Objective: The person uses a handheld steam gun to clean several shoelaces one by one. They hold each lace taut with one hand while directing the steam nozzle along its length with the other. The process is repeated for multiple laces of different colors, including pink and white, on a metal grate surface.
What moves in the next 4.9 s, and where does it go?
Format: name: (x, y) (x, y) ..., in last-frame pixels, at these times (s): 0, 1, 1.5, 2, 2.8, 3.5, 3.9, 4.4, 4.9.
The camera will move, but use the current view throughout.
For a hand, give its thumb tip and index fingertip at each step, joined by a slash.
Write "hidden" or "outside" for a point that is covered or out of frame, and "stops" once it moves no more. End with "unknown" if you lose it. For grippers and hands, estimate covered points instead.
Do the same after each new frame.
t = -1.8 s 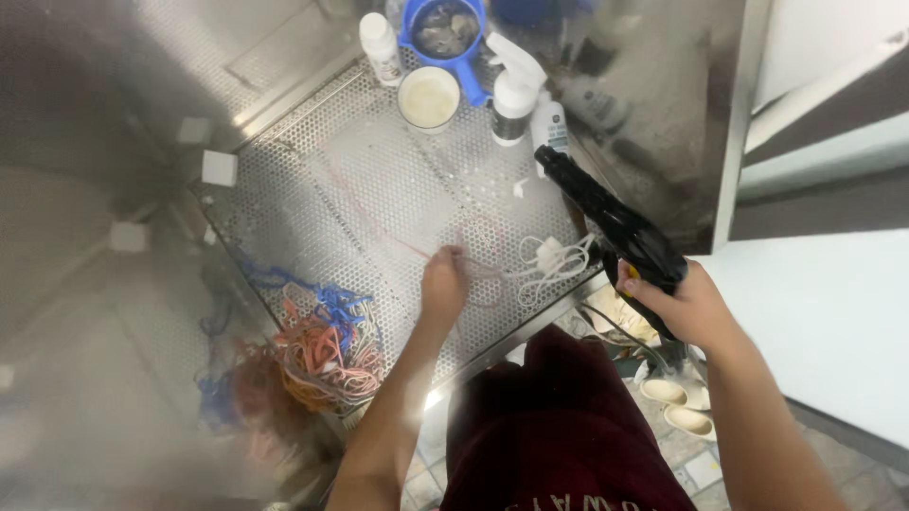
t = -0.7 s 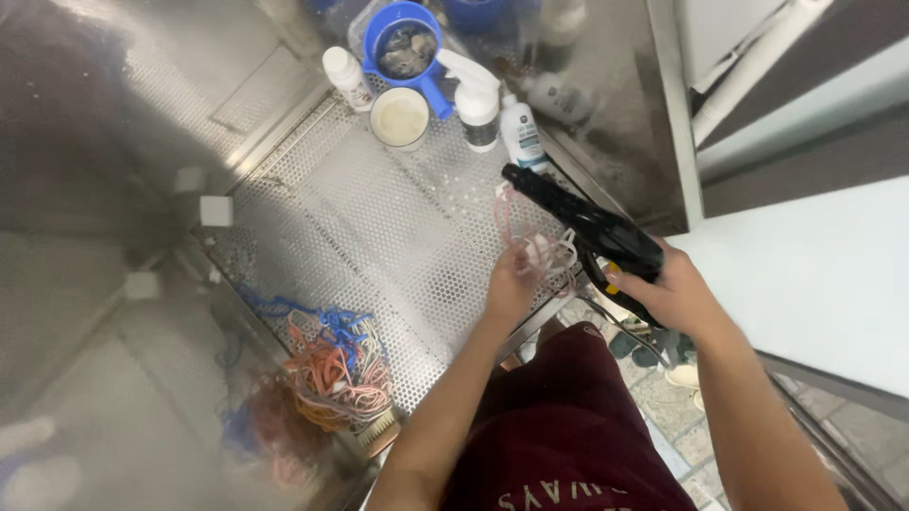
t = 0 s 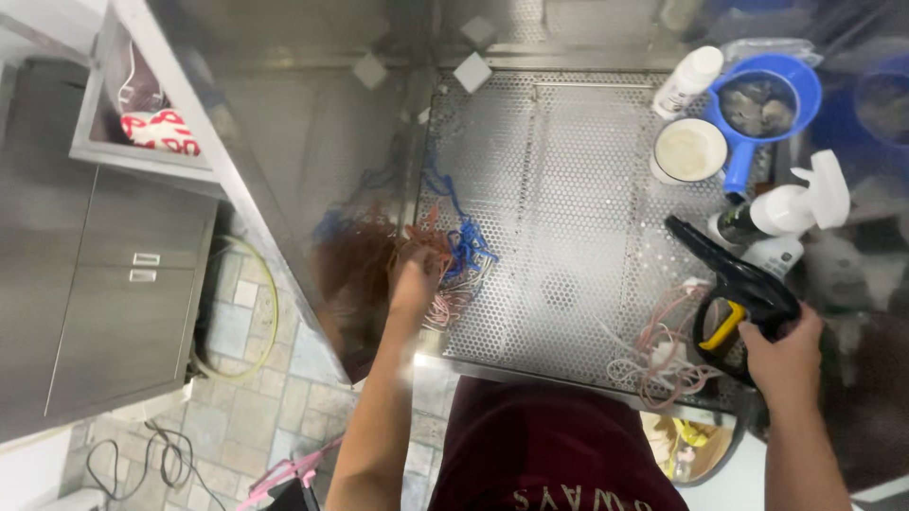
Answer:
black steam gun with yellow trigger: (747, 288) (760, 245) stops
pink shoelace: (430, 258) (557, 187) (637, 97) (615, 32) (620, 25) (564, 134) (565, 134) (576, 191) (555, 265)
left hand: (439, 261)/(437, 256) (554, 142)/(548, 138) outside (574, 14)/(564, 13) (567, 30)/(570, 22) (548, 220)/(536, 195) (485, 214)/(475, 224) (546, 283)/(555, 294) (526, 377)/(535, 383)
right hand: (743, 324)/(794, 307) (546, 231)/(542, 235) (662, 215)/(646, 204) (668, 51)/(659, 42) (606, 136)/(624, 107) (590, 247)/(588, 245) (609, 279)/(604, 284) (645, 355)/(645, 367) (569, 407)/(568, 409)

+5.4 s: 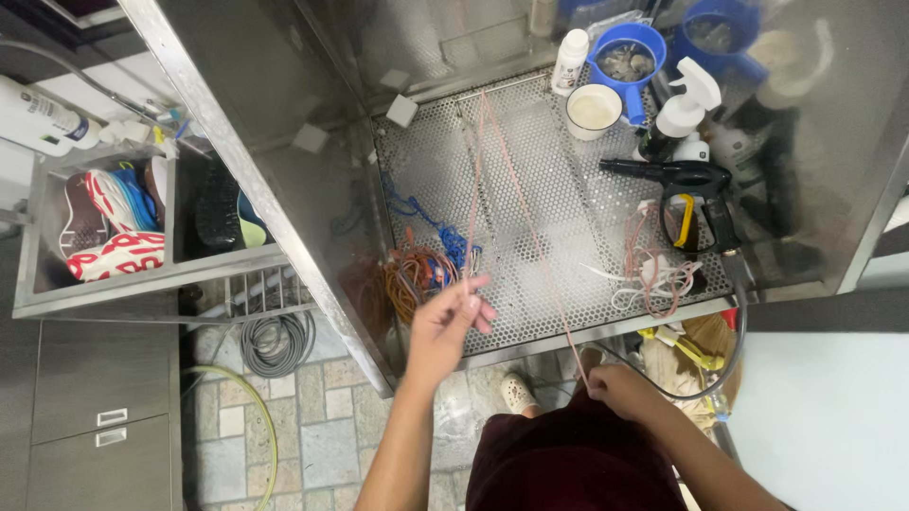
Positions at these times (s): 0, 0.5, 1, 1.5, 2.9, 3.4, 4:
black steam gun with yellow trigger: (687, 176) (687, 176) (687, 176) (687, 176) (687, 176) (687, 176) (668, 187)
pink shoelace: (518, 227) (509, 227) (504, 241) (519, 248) (561, 250) (580, 265) (543, 317)
left hand: (477, 300)/(487, 279) (412, 258)/(439, 251) (496, 275)/(515, 271) (558, 364)/(570, 362) (554, 435)/(559, 436) (597, 480)/(598, 481) outside
right hand: (591, 395)/(595, 391) (566, 396)/(568, 394) (538, 336)/(531, 337) (571, 289)/(568, 289) (602, 284)/(595, 286) (624, 333)/(616, 341) (698, 252)/(717, 232)

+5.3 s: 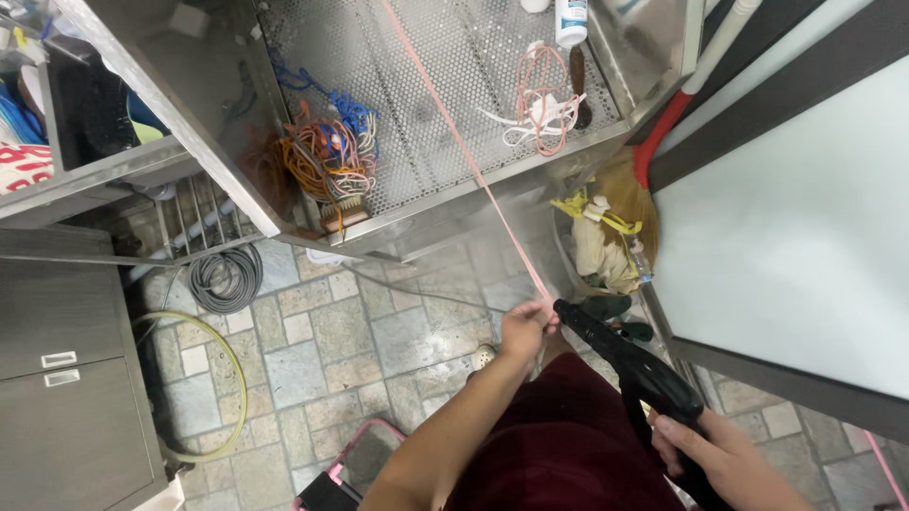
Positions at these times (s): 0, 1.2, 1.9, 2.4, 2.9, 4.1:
black steam gun with yellow trigger: (646, 376) (603, 240) (568, 205) (581, 205) (656, 220) (526, 128)
pink shoelace: (466, 153) (473, 146) (495, 141) (489, 121) (456, 118) (446, 104)
left hand: (549, 312)/(551, 310) (568, 330)/(569, 325) (604, 305)/(601, 302) (551, 212)/(555, 214) (526, 248)/(524, 255) (530, 256)/(520, 256)
right hand: (665, 422)/(666, 438) (610, 276)/(614, 292) (572, 254)/(569, 239) (588, 251)/(581, 234) (661, 259)/(671, 276) (521, 161)/(539, 175)

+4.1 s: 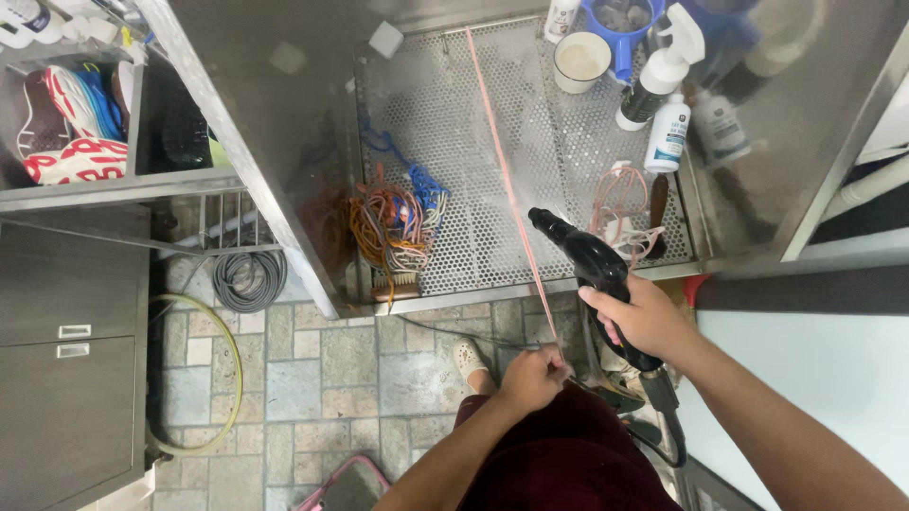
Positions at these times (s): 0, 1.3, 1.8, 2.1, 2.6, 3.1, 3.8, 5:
black steam gun with yellow trigger: (596, 261) (542, 163) (556, 163) (561, 155) (588, 132) (565, 113) (551, 97) (564, 105)
pink shoelace: (511, 196) (515, 146) (516, 131) (513, 130) (498, 123) (497, 119) (489, 120) (455, 136)
left hand: (568, 369)/(558, 365) (585, 341)/(576, 334) (529, 174)/(533, 183) (522, 165)/(527, 169) (517, 191)/(517, 178) (518, 194)/(520, 188) (509, 186)/(503, 190) (454, 192)/(454, 195)
right hand: (585, 295)/(601, 312) (535, 202)/(540, 200) (548, 199)/(550, 194) (552, 190)/(554, 187) (575, 166)/(586, 186) (553, 144)/(566, 163) (542, 130)/(553, 147) (558, 130)/(561, 141)

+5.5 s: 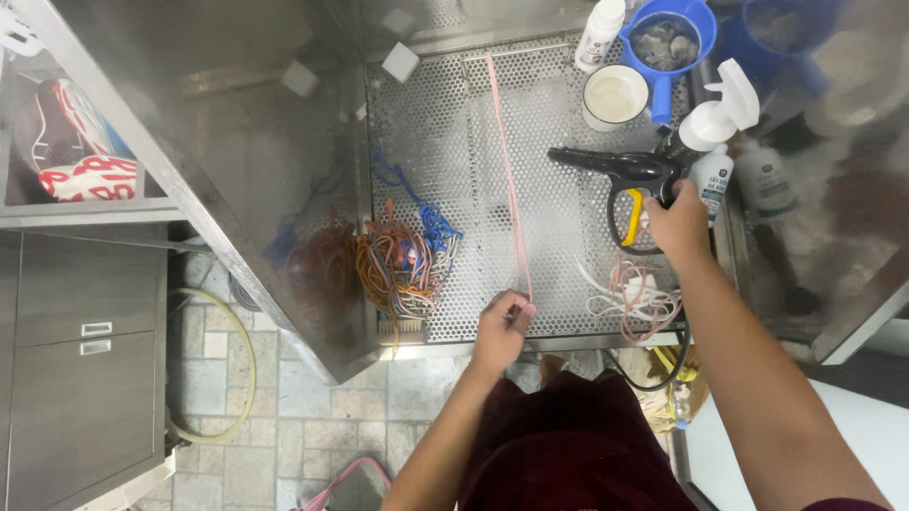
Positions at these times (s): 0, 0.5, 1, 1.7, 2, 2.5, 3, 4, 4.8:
black steam gun with yellow trigger: (638, 169) (643, 173) (641, 187) (569, 199) (563, 167) (564, 126) (545, 120) (652, 166) (659, 170)
pink shoelace: (510, 185) (505, 184) (497, 187) (506, 187) (505, 184) (504, 185) (505, 187) (490, 201) (545, 251)
left hand: (531, 308)/(525, 309) (524, 302)/(523, 311) (504, 306)/(506, 322) (535, 315)/(539, 322) (533, 315)/(538, 323) (533, 315)/(537, 326) (536, 318)/(538, 330) (513, 319)/(513, 321) (573, 297)/(577, 283)
right hand: (648, 199)/(672, 186) (609, 233)/(642, 205) (643, 231)/(660, 218) (559, 228)/(572, 252) (550, 195)/(566, 219) (548, 159)/(565, 186) (527, 150)/(550, 170) (658, 201)/(680, 198) (587, 352)/(568, 351)

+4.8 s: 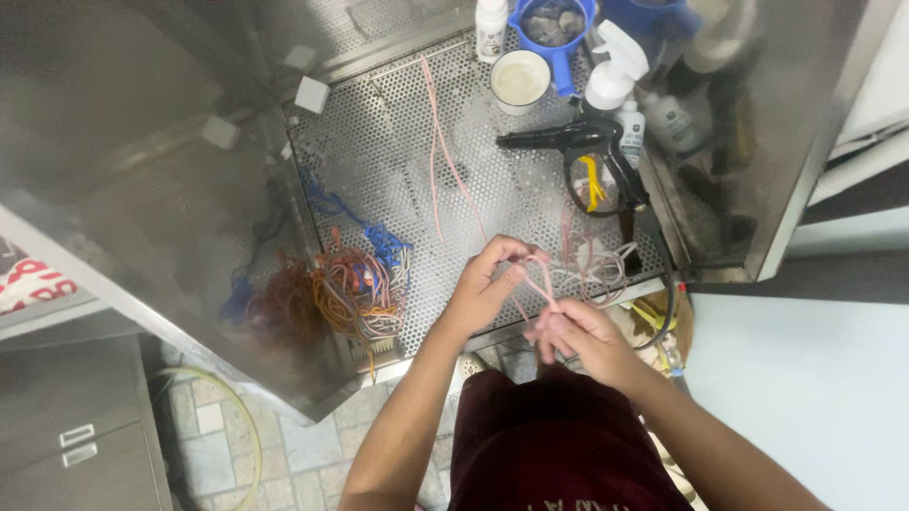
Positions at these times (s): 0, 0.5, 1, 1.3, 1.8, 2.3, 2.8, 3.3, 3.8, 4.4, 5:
pink shoelace: (490, 234) (595, 216) (648, 263) (603, 209) (558, 257) (657, 232) (662, 205) (583, 244) stops
off-white shoelace: hidden hidden hidden hidden hidden hidden hidden hidden (415, 261) (417, 205) (395, 83)
left hand: (528, 272)/(530, 258) (629, 333)/(628, 311) (536, 248)/(538, 246) (657, 264)/(670, 248) (617, 335)/(630, 336) (631, 344)/(648, 301) (614, 270)/(609, 266) (427, 290)/(413, 280) (417, 272)/(407, 263) (410, 251)/(411, 250) (364, 185)/(367, 183)
right hand: (557, 322)/(541, 326) (742, 295)/(704, 288) outside (662, 240)/(642, 208) (562, 236)/(517, 237) (709, 261)/(659, 220) (694, 216)/(682, 212) (569, 272)/(567, 257) (430, 268)/(407, 248) (446, 137)/(442, 158) outside

